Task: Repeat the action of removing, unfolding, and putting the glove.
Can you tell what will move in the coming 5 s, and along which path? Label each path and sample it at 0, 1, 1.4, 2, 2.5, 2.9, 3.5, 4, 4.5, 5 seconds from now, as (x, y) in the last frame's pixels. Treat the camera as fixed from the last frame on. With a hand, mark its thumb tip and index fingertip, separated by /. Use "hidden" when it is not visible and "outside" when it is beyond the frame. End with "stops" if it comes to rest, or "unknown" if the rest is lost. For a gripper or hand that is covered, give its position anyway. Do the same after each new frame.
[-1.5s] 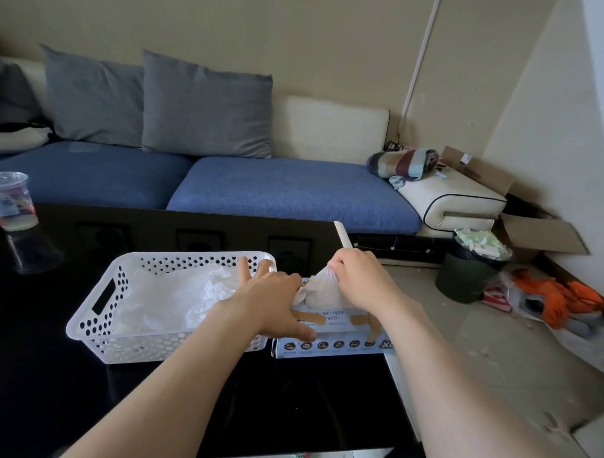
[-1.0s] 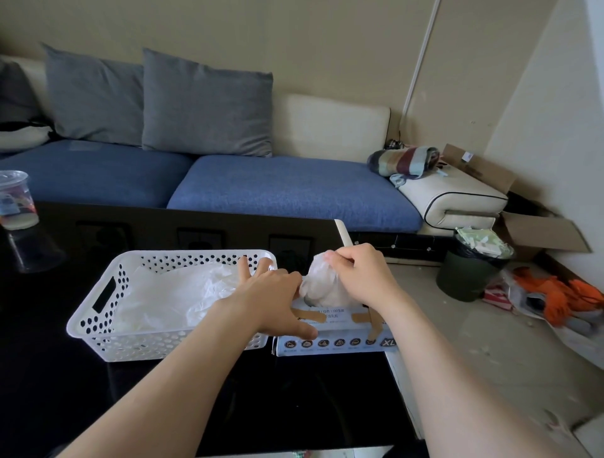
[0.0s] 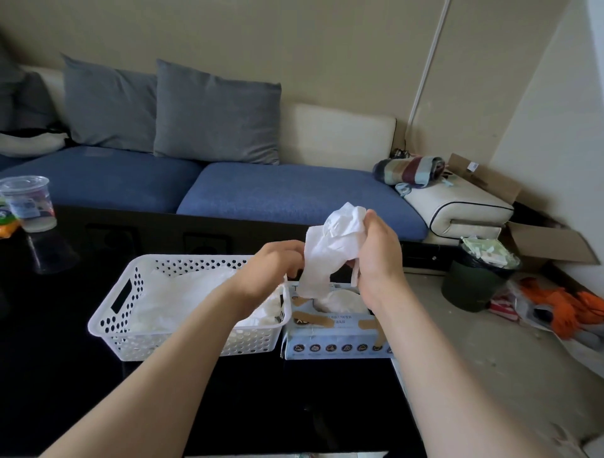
white disposable glove: (332, 244) (225, 301) (227, 301) (228, 278) (237, 297) (182, 286) (155, 296) (155, 296) (184, 295) (174, 293)
left hand: (298, 268)/(316, 269) (277, 255)/(283, 257) (273, 259)/(272, 262) (251, 213)/(253, 231) (239, 233)/(236, 246) (201, 249)/(200, 259) (156, 272)/(146, 275) (196, 277)/(198, 264) (219, 307)/(214, 266) (221, 310)/(217, 265)
right hand: (364, 211)/(347, 232) (284, 261)/(267, 237) (271, 266)/(276, 265) (299, 256)/(297, 261) (289, 260)/(288, 262) (264, 252)/(266, 254) (235, 261)/(240, 254) (213, 278)/(222, 254) (265, 275)/(244, 268) (227, 295)/(221, 275)

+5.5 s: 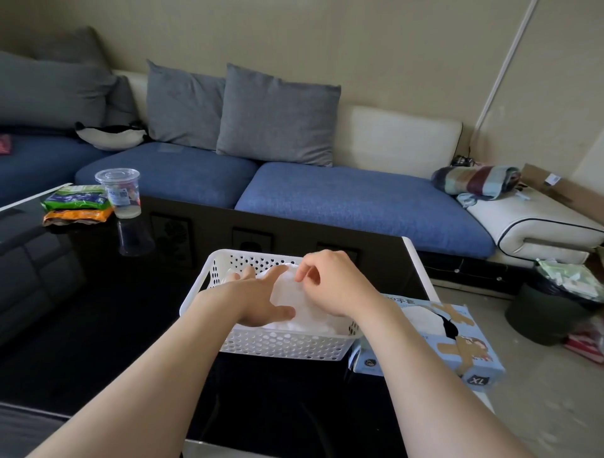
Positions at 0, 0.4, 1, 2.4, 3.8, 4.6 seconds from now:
white disposable glove: (293, 300) (318, 304) (318, 304) (318, 304) hidden hidden
white disposable glove: hidden hidden (402, 318) (448, 266) (350, 274) (321, 296)
left hand: (295, 311)/(289, 264) (301, 295)/(297, 279) (396, 334)/(386, 303) (404, 345)/(381, 306) (355, 227)/(358, 251) (311, 215)/(319, 233)
right hand: (315, 273)/(299, 279) (352, 275)/(338, 272) (417, 317)/(416, 310) (495, 227)/(487, 263) (370, 243)/(370, 231) (360, 281)/(383, 304)

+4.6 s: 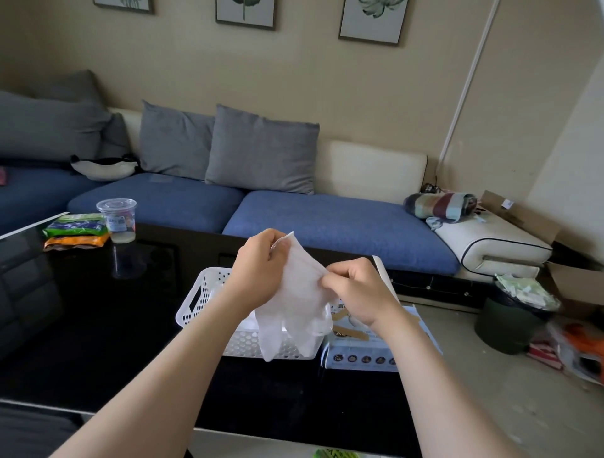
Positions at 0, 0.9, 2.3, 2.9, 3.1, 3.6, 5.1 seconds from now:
white disposable glove: (293, 300) (277, 309) (266, 310) (242, 303) stops
white disposable glove: hidden hidden hidden (358, 317) (360, 318) (361, 319) (377, 266)
left hand: (283, 235)/(290, 248) (233, 269)/(238, 262) (256, 322)/(258, 296) (304, 289)/(311, 290) (326, 298)/(331, 297) (367, 337)/(346, 313) (367, 342)/(348, 318)
right hand: (321, 284)/(337, 299) (306, 268)/(310, 273) (269, 332)/(270, 301) (367, 310)/(368, 295) (372, 315)/(369, 301) (357, 314)/(364, 317) (416, 241)/(405, 259)

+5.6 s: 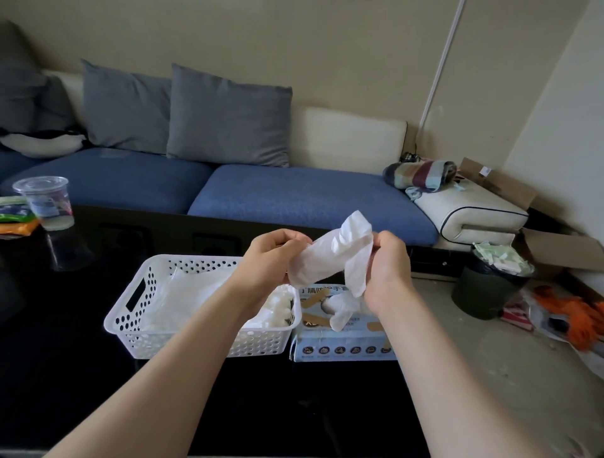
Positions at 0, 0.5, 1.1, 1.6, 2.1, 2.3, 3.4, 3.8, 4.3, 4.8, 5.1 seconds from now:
white disposable glove: (338, 257) (306, 278) (296, 293) (293, 302) (256, 286) (242, 287) (239, 303) (241, 303) (195, 298) stops
white disposable glove: hidden hidden hidden hidden hidden hidden hidden hidden (334, 312) (338, 304) (337, 299)
left hand: (301, 242)/(311, 250) (292, 220)/(293, 242) (296, 229)/(292, 247) (261, 217)/(266, 245) (209, 231)/(204, 257) (191, 251)/(191, 266) (224, 300)/(227, 280) (226, 311)/(228, 283) (268, 289)/(274, 279) (325, 325)/(318, 293) (331, 329)/(316, 301)
right hand: (367, 242)/(370, 251) (325, 268)/(317, 243) (292, 265)/(293, 268) (305, 278)/(307, 281) (275, 245)/(273, 248) (256, 241)/(264, 247) (242, 325)/(234, 282) (248, 325)/(242, 292) (333, 295)/(329, 284) (329, 307)/(339, 299) (339, 276)/(338, 294)

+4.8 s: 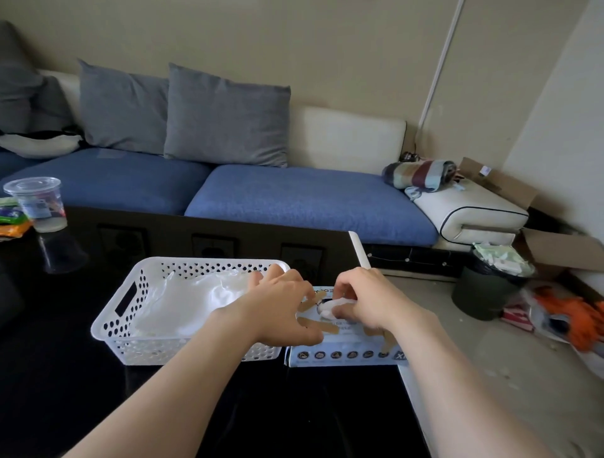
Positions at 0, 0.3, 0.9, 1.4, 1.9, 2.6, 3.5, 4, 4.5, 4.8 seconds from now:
white disposable glove: (335, 308) (334, 303) (337, 264) (345, 264) (325, 259) (301, 279) (274, 292) (233, 300) (213, 302) (213, 305)
left hand: (322, 330)/(314, 297) (328, 334)/(312, 305) (330, 334)/(309, 312) (332, 274)/(318, 274) (317, 270)/(316, 260) (270, 237)/(284, 252) (239, 226)/(230, 260) (201, 278)/(197, 286) (159, 273)/(148, 272) (164, 274)/(162, 260)
right hand: (326, 311)/(336, 303) (337, 280)/(335, 298) (364, 227)/(373, 263) (388, 228)/(371, 250) (353, 264)/(360, 242) (316, 249)/(335, 260) (289, 261)/(293, 272) (263, 261)/(264, 264) (255, 249)/(259, 244) (228, 291)/(242, 266)

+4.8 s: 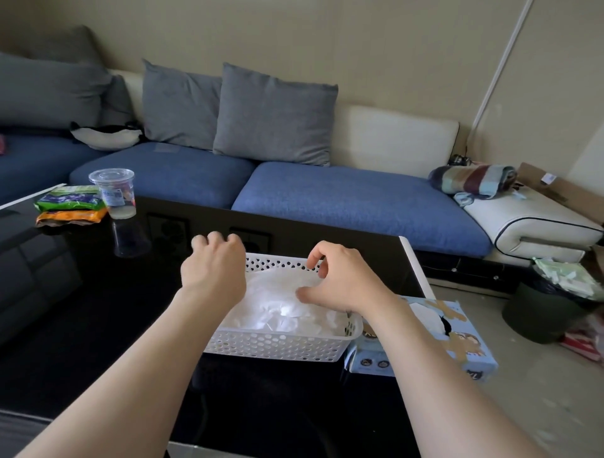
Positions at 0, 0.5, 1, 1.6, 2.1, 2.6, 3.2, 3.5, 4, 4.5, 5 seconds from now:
white disposable glove: (280, 302) (300, 299) (262, 297) stops
white disposable glove: hidden hidden (394, 316) (401, 316) (405, 306) (425, 278) (418, 281) (407, 288) (384, 303) (417, 309) (411, 327)
left hand: (231, 268)/(230, 254) (288, 297)/(281, 278) (357, 295)/(356, 289) (407, 337)/(387, 302) (401, 342)/(382, 309) (404, 339)/(380, 309) (421, 292)/(418, 277) (402, 269)/(399, 289) (381, 249)/(373, 289) (378, 263)/(384, 272) (408, 262)/(402, 277)
right hand: (296, 290)/(308, 266) (330, 267)/(314, 266) (408, 299)/(393, 280) (405, 310)/(413, 313) (423, 277)/(414, 293) (453, 241)/(444, 256) (435, 253)/(418, 262) (427, 270)/(409, 264) (390, 285)/(394, 275) (426, 247)/(423, 249) (409, 261)/(401, 282)

